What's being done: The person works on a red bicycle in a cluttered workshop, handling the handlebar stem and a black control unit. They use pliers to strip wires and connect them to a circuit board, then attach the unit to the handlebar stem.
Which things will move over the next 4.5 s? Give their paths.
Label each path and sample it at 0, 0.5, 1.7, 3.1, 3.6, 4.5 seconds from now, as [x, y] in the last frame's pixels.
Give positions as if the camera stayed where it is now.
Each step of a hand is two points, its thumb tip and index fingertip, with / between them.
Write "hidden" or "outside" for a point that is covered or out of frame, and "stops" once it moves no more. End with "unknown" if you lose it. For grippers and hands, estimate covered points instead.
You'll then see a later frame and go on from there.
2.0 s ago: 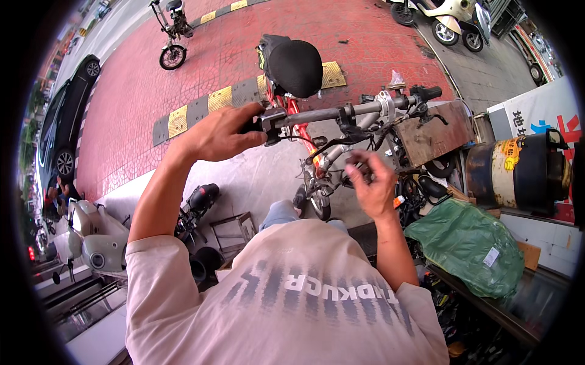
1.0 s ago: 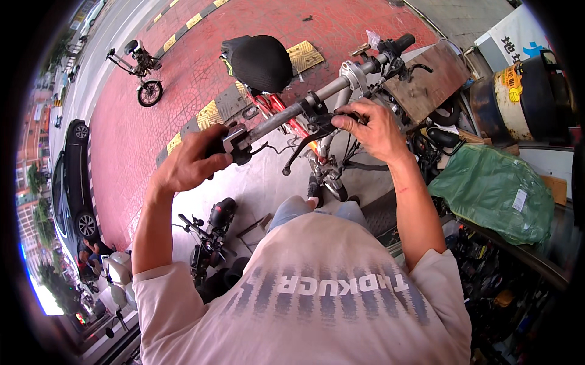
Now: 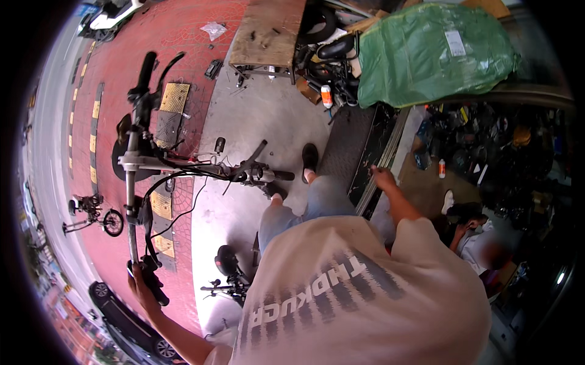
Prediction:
black throttle grip with control unit: [151, 279] [169, 272] [330, 190] [334, 163] [350, 151] [558, 167]
red folding bicycle: [187, 168] [204, 172] [231, 169] [231, 169] [231, 169] hidden
black-handled scissors: [376, 171] [403, 188] [284, 66] [286, 60] hidden hidden
left hand: [136, 265]/[145, 265] [143, 250]/[159, 254] [308, 186]/[323, 180] [323, 150]/[333, 156] [339, 132]/[352, 142] [556, 174]/[560, 162]
right hand: [374, 167]/[376, 174] [401, 183]/[400, 186] [299, 60]/[298, 65] [372, 66]/[371, 71] [411, 175]/[410, 183] [487, 199]/[481, 202]

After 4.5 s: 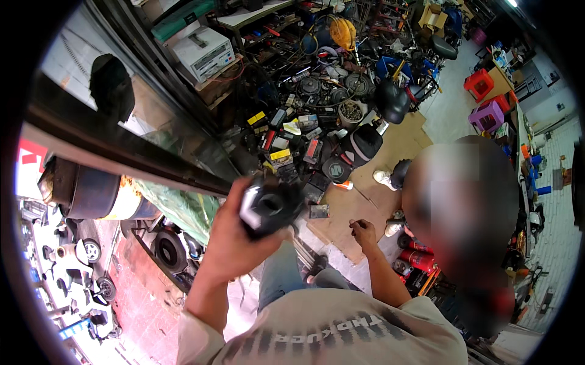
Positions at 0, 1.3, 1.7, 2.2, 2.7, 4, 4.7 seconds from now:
black throttle grip with control unit: [270, 208] [253, 33] stops
left hand: [280, 227]/[265, 181] [250, 36]/[244, 29] [257, 35]/[253, 30] [256, 39]/[249, 33] [258, 38]/[249, 33] [254, 40]/[245, 34] [258, 38]/[248, 34]
right hand: [352, 220]/[352, 227] [339, 143]/[341, 151] [304, 121]/[304, 127] [313, 163]/[317, 167] [331, 178]/[337, 182] [285, 66]/[283, 69] [261, 50]/[259, 51]

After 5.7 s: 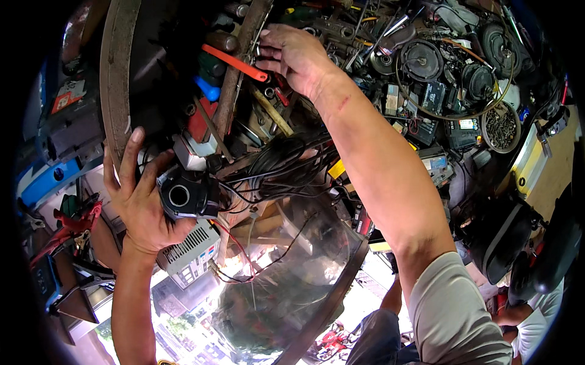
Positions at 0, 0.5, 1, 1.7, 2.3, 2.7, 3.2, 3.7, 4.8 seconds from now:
black throttle grip with control unit: [186, 196] [186, 196] [187, 196] [189, 197] [199, 186] [257, 224] outside outside outside
small hex key: [265, 35] [266, 37] [263, 40] [275, 49] [417, 284] [426, 340] outside outside outside
left hand: [204, 211]/[176, 174] [204, 211]/[176, 175] [203, 211]/[178, 174] [203, 214]/[179, 173] [193, 200]/[171, 159] [270, 236]/[256, 213] outside outside outside
right hand: [261, 35]/[257, 30] [265, 35]/[262, 33] [267, 31]/[266, 29] [286, 32]/[282, 34] [411, 285]/[412, 286] outside outside outside outside

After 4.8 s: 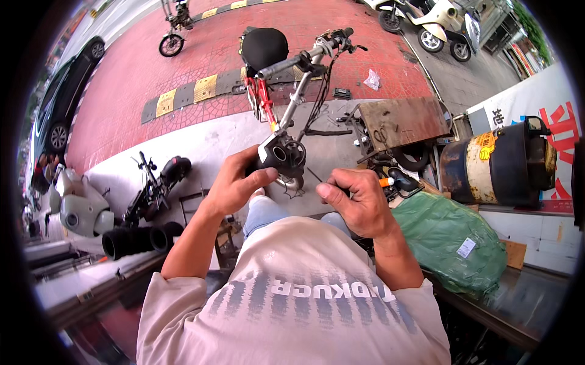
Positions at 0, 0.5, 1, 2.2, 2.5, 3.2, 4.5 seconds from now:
black throttle grip with control unit: [280, 156] [237, 109] [228, 130] [227, 147] [232, 145] [246, 139] [252, 145]
small hex key: [317, 178] [239, 119] [221, 145] [225, 168] [230, 167] [244, 154] [247, 150]
left hand: [275, 174]/[280, 158] [232, 125]/[239, 111] [221, 150]/[234, 129] [221, 168]/[238, 153] [225, 163]/[248, 142] [241, 149]/[251, 149] [244, 155]/[256, 156]
right hand: [320, 188]/[334, 196] [236, 123]/[255, 137] [218, 150]/[235, 167] [220, 173]/[233, 189] [226, 172]/[237, 187] [241, 160]/[249, 171] [245, 163]/[251, 159]

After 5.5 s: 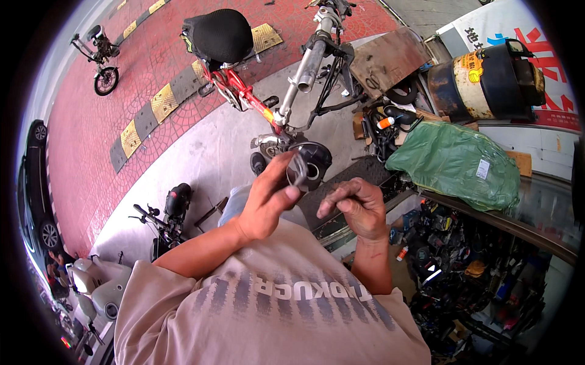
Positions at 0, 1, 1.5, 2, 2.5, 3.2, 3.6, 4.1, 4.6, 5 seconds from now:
black throttle grip with control unit: [307, 167] [281, 163] [279, 142] [294, 118] [307, 90] [304, 71] [294, 70] stops
red folding bicycle: [265, 111] [265, 111] [265, 111] [265, 111] [257, 95] [260, 87] [259, 93] stops
small hex key: hidden [301, 156] [309, 133] [335, 106] [344, 91] [338, 66] [333, 69] stops
left hand: [294, 190]/[301, 167] [273, 151]/[257, 155] [282, 140]/[296, 169] [303, 110]/[313, 145] [309, 78]/[318, 112] [307, 55]/[315, 81] [305, 56]/[307, 77] stops
right hand: [338, 204]/[333, 198] [312, 150]/[303, 150] [332, 143]/[321, 135] [349, 118]/[350, 112] [354, 93]/[351, 90] [342, 72]/[351, 67] [339, 67]/[345, 78] [344, 63]/[343, 77] [343, 71]/[350, 76] [343, 71]/[345, 82]

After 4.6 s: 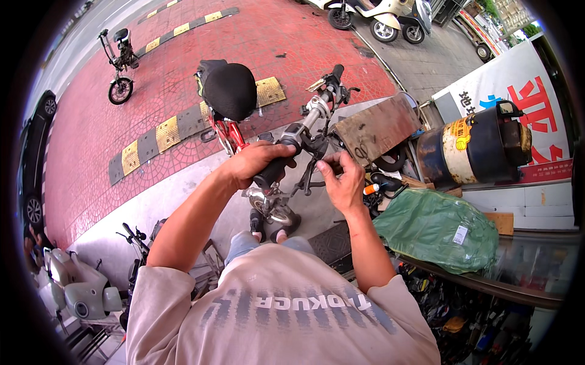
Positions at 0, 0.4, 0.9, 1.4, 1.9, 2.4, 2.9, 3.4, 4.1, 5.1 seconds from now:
black throttle grip with control unit: [279, 159] [281, 159] [280, 158] [278, 161] [277, 161] [276, 160] [263, 159] [263, 159] [257, 150] [275, 136]
small hex key: [316, 160] [319, 158] [319, 160] [317, 159] [315, 157] [313, 158] [300, 208] [285, 192] [277, 158] hidden
left hand: [293, 146]/[293, 163] [292, 148]/[293, 163] [292, 147]/[291, 162] [290, 149]/[292, 162] [287, 150]/[290, 159] [285, 151]/[286, 162] [282, 204]/[283, 205] [276, 197]/[281, 205] [267, 152]/[255, 133] [288, 154]/[283, 114]
right hand: [323, 160]/[329, 164] [323, 159]/[324, 168] [323, 169]/[329, 163] [323, 168]/[330, 169] [318, 158]/[317, 166] [317, 161]/[321, 165] [310, 212]/[313, 208] [284, 191]/[282, 195] [281, 162]/[278, 156] [286, 158]/[286, 147]

